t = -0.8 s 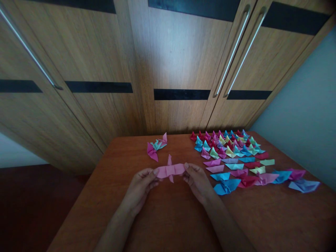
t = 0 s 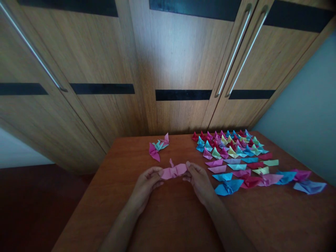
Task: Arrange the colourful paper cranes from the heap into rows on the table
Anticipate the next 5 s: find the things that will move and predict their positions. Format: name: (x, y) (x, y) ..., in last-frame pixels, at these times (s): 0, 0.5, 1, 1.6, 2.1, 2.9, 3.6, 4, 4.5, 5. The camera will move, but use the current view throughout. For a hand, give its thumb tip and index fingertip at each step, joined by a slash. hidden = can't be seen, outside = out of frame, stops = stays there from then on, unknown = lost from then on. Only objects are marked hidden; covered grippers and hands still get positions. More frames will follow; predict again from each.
light pink paper crane: (173, 172) (169, 174) (172, 172) (169, 171) (170, 172) (175, 176) (177, 177) (166, 171) (173, 177) (172, 175)
left hand: (163, 172)/(164, 173) (168, 176)/(165, 182) (168, 175)/(171, 179) (163, 173)/(165, 176) (167, 174)/(169, 177) (172, 182)/(173, 186) (174, 187)/(175, 189) (166, 174)/(167, 178) (169, 179)/(171, 182) (163, 176)/(163, 180)
right hand: (187, 163)/(184, 170) (175, 172)/(174, 172) (184, 166)/(180, 169) (190, 161)/(188, 168) (173, 178)/(171, 177) (183, 175)/(175, 169) (181, 172)/(180, 177) (183, 167)/(180, 170) (178, 173)/(176, 176) (183, 169)/(181, 173)

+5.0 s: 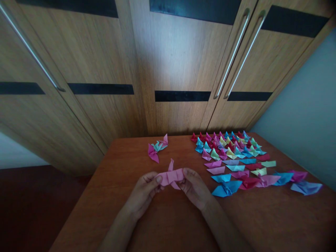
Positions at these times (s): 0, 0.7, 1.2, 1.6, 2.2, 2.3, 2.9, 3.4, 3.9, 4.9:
light pink paper crane: (172, 176) (171, 170) (178, 177) (252, 192) (299, 198) (296, 194) (293, 190) stops
magenta paper crane: (153, 153) (153, 153) (153, 153) (153, 153) (153, 153) (153, 153) (153, 153) (153, 153) (153, 153) (169, 177)
left hand: (163, 178)/(163, 182) (162, 172)/(164, 175) (171, 179)/(174, 181) (170, 175)/(174, 181) (168, 175)/(172, 178) (168, 175)/(172, 178) (168, 175)/(172, 178) (168, 175)/(172, 178) (156, 162)/(154, 160) (169, 171)/(170, 174)
right hand: (183, 170)/(181, 175) (189, 164)/(187, 164) (182, 181)/(181, 183) (249, 200)/(249, 198) (299, 204)/(302, 204) (297, 201)/(299, 200) (292, 195)/(295, 196) (299, 195)/(304, 194) (197, 179)/(193, 178) (175, 173)/(174, 171)

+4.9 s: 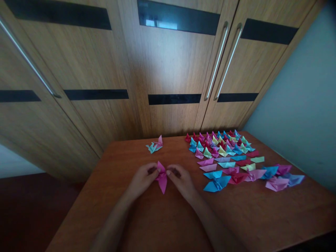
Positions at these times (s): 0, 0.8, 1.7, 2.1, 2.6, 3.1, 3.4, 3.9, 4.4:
magenta paper crane: (162, 176) (170, 170) (169, 179) (167, 181) (167, 181) (167, 179) (167, 178) (164, 179) (166, 178)
left hand: (161, 170)/(163, 173) (167, 172)/(169, 175) (165, 178)/(167, 183) (163, 181)/(163, 188) (159, 182)/(160, 187) (158, 179)/(157, 186) (154, 177)/(152, 187) (154, 174)/(150, 188) (164, 176)/(165, 180)
right hand: (168, 172)/(167, 170) (173, 168)/(171, 172) (171, 179)/(168, 182) (174, 179)/(174, 186) (179, 177)/(179, 183) (181, 174)/(184, 183) (183, 174)/(185, 183) (176, 172)/(175, 184) (169, 176)/(169, 181)

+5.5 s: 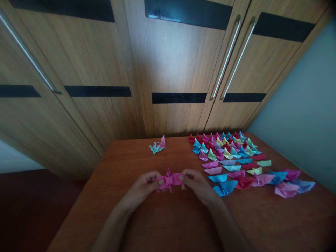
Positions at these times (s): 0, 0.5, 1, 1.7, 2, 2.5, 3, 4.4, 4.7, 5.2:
magenta paper crane: (169, 180) (169, 175) (170, 181) (170, 175) (171, 174) (172, 173) (173, 173) (174, 174) (173, 173) (166, 170)
left hand: (165, 181)/(164, 187) (163, 177)/(165, 182) (165, 182)/(168, 184) (160, 173)/(163, 173) (161, 174)/(161, 176) (158, 172)/(158, 176) (160, 172)/(160, 174) (166, 176)/(166, 179) (165, 175)/(164, 178) (161, 171)/(160, 173)
right hand: (179, 177)/(180, 183) (180, 172)/(179, 179) (176, 179)/(173, 183) (182, 172)/(177, 172) (183, 170)/(181, 173) (187, 169)/(185, 171) (187, 168)/(185, 171) (184, 168)/(183, 170) (184, 167)/(183, 171) (174, 177)/(175, 177)

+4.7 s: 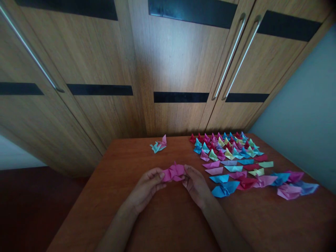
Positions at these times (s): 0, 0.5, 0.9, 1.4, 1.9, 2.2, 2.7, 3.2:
magenta paper crane: (174, 173) (167, 169) (173, 170) (172, 171) (171, 176) (174, 177) (175, 178) (176, 183)
left hand: (166, 174)/(165, 177) (161, 171)/(161, 172) (168, 174)/(169, 177) (168, 175)/(166, 176) (172, 180)/(171, 173) (171, 179)/(172, 176) (172, 178)/(171, 179) (175, 180)/(173, 181)
right hand: (185, 166)/(184, 170) (175, 177)/(176, 177) (178, 176)/(176, 179) (177, 177)/(177, 181) (175, 176)/(176, 171) (178, 172)/(175, 178) (181, 172)/(178, 178) (181, 177)/(179, 179)

